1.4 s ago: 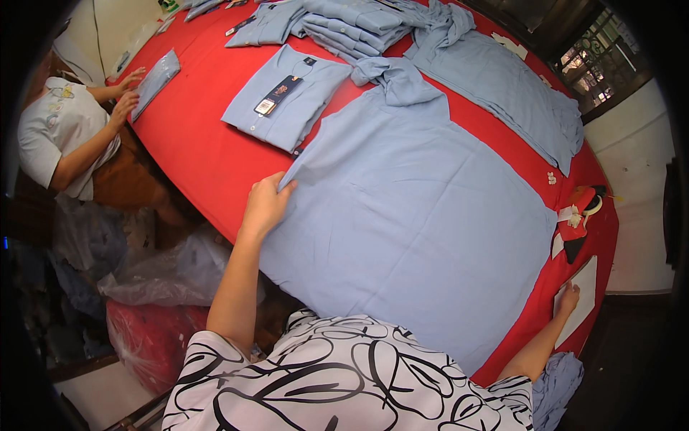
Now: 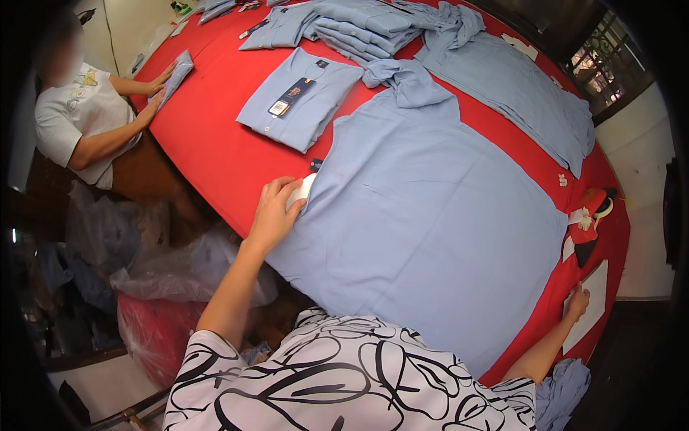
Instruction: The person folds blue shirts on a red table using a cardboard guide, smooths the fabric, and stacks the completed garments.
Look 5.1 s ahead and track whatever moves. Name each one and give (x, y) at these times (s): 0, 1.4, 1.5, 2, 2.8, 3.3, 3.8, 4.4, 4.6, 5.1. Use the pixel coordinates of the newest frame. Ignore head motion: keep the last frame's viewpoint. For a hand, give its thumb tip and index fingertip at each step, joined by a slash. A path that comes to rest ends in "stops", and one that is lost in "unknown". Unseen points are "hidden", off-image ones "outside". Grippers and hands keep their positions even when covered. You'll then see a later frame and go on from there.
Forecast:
light blue long-sleeved shirt: (415, 215) (422, 210) (420, 212) (438, 207) stops
beige cardboard sheet: (587, 304) (626, 301) (619, 276) (391, 208) (362, 188) stops
left hand: (301, 205)/(298, 183) (298, 182)/(287, 170) (289, 179)/(282, 172) (338, 150)/(343, 133) (308, 143)/(305, 116) (286, 147)/(271, 128) (299, 192)/(290, 175) (356, 204)/(343, 173) (354, 203)/(341, 172) (351, 201)/(338, 171)
right hand: (580, 281)/(587, 289) (634, 341)/(640, 327) (637, 333)/(643, 314) (447, 184)/(441, 170) (392, 158)/(398, 146) stops

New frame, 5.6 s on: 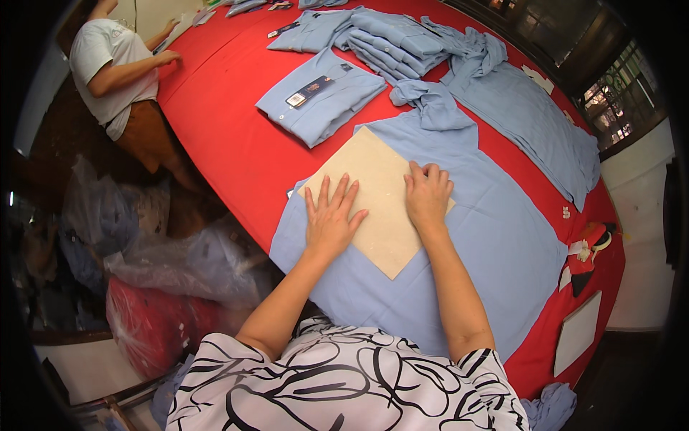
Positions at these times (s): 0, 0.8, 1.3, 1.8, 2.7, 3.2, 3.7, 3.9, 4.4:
light blue long-sleeved shirt: (461, 226) (448, 245) (421, 251) (419, 262) (409, 272) stops
beige cardboard sheet: (375, 199) (380, 199) (389, 260) stops
left hand: (364, 212)/(356, 183) (379, 218)/(373, 178) (361, 208)/(360, 176) (350, 196)/(355, 165) (340, 200)/(357, 180) (332, 198)/(353, 182) (335, 197)/(348, 189) stops
right hand: (410, 178)/(413, 163) (460, 136)/(471, 124) (400, 141)/(405, 124) (453, 211)/(442, 189) (530, 300)/(544, 295) (503, 348)/(510, 342) (516, 348)/(525, 342) (521, 311)/(538, 308) (531, 342)/(534, 338)

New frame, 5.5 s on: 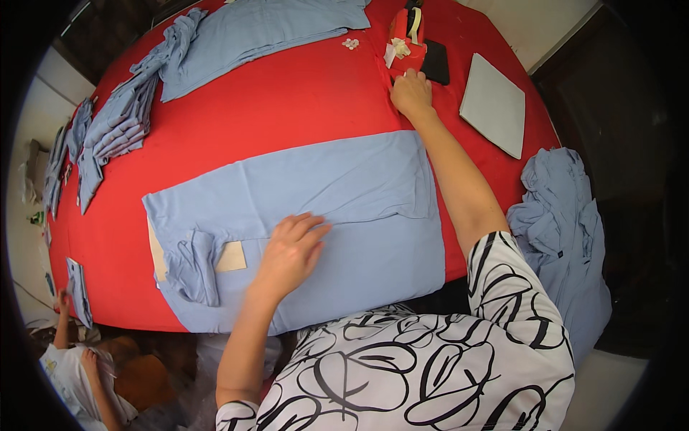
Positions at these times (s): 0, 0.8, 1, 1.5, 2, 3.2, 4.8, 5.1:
light blue long-sleeved shirt: (323, 215) (294, 225) stops
small thread snips: hidden (454, 145) (440, 158) (431, 160) (433, 159) (438, 185) (449, 130) (404, 78)
left hand: (318, 243)/(326, 226) (422, 161)/(420, 156) (419, 152)/(416, 152) (419, 148)/(413, 152) (419, 148)/(415, 151) (425, 171)/(422, 169) (406, 166)/(402, 171) (270, 336)/(270, 343)
right hand: (393, 88)/(400, 85) (451, 152)/(452, 146) (435, 167)/(438, 159) (428, 167)/(432, 162) (431, 167)/(433, 162) (433, 193)/(438, 185) (442, 137)/(447, 125) (398, 80)/(404, 72)

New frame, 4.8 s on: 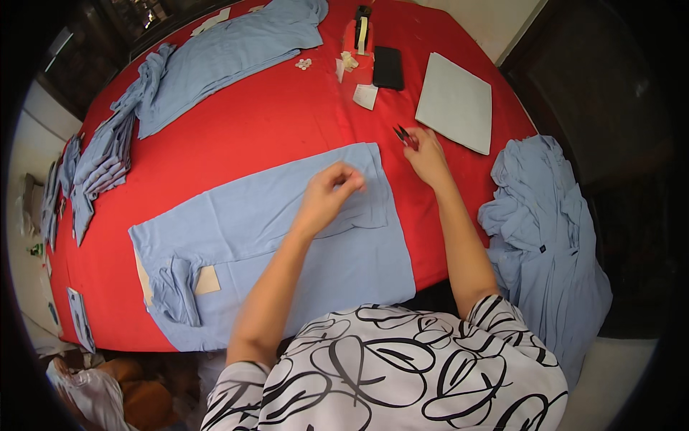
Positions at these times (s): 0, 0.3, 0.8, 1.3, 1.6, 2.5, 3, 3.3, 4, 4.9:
light blue long-sleeved shirt: (269, 246) (269, 246) (269, 246) (273, 242) (276, 245) (280, 245) (284, 243) (284, 243) (280, 240) (250, 223)
small thread snips: (406, 138) (359, 91) (363, 99) stops
left hand: (357, 182)/(356, 187) (249, 354)/(251, 360) (152, 340)/(150, 335) (158, 276)/(157, 265) (163, 278)/(162, 270) (171, 290)/(158, 267) (172, 288)/(159, 263) (172, 288)/(156, 262) (170, 288)/(159, 267) (137, 254)/(157, 258)
right hand: (402, 146)/(406, 133) (355, 94)/(360, 85) (263, 186)/(259, 179) (207, 357)/(195, 351) (226, 387)/(212, 385) (279, 346)/(286, 346) (240, 209)/(252, 191) (259, 235)/(271, 228) (322, 335)/(323, 341) (143, 221)/(141, 229)

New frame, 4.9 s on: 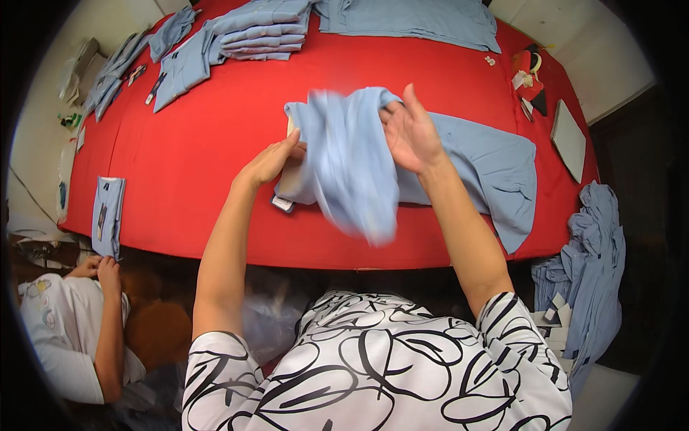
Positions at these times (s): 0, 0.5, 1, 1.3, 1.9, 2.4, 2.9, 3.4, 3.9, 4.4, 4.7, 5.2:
light blue long-sleeved shirt: (393, 162) (417, 163) (429, 161) (425, 160) (423, 160) (394, 154) (404, 148) (418, 156) (419, 154) (434, 158) (431, 163) (438, 164)
left hand: (298, 132)/(305, 151) (308, 154)/(304, 141) (304, 144)/(298, 140) (292, 144)/(287, 142) (297, 147)/(292, 145) (308, 157)/(302, 143) (308, 150)/(304, 143) (299, 142)/(297, 138) (363, 130)/(352, 126) (375, 128)/(376, 116) (438, 167)/(437, 138) (439, 169)/(438, 138)
right hand: (402, 94)/(359, 103) (491, 247)/(500, 236) (534, 150)/(534, 152) (525, 147)/(527, 149) (519, 169)/(534, 164) (340, 62)/(325, 51) (441, 162)/(426, 155) (444, 183)/(429, 177) (421, 199)/(411, 189) (511, 173)/(520, 161) (518, 186)/(531, 185) (482, 146)/(484, 145)

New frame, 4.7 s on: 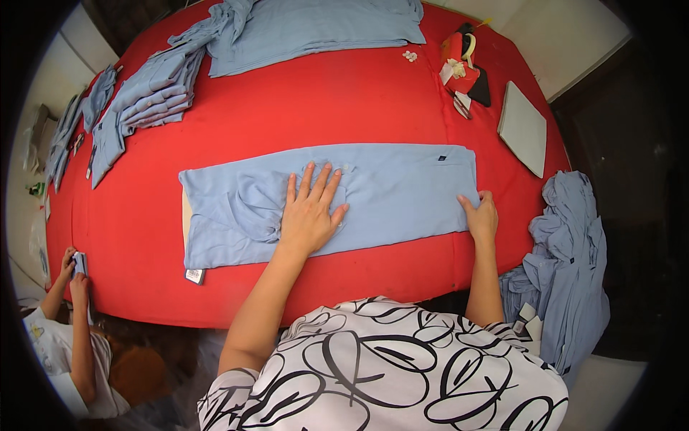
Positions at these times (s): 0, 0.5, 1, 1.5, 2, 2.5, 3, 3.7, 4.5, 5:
light blue long-sleeved shirt: (339, 199) (344, 202) (344, 202) (332, 201) (305, 202) (304, 203) (304, 202) (301, 201) (300, 203) (268, 209)
left hand: (343, 207)/(337, 174) (345, 208)/(339, 173) (345, 208)/(339, 173) (325, 203)/(332, 182) (316, 198)/(319, 177) (368, 218)/(367, 196) (399, 238)/(407, 212) (395, 234)/(387, 215) (342, 174)/(345, 157) (299, 192)/(299, 181)
right hand: (460, 198)/(479, 193) (403, 166)/(406, 164) (534, 199)/(515, 197) (445, 177)/(455, 166) (405, 184)/(414, 171) (397, 189)/(406, 187) (411, 170)/(405, 170) (382, 153)/(379, 147) (400, 191)/(395, 164) (369, 192)/(371, 139)

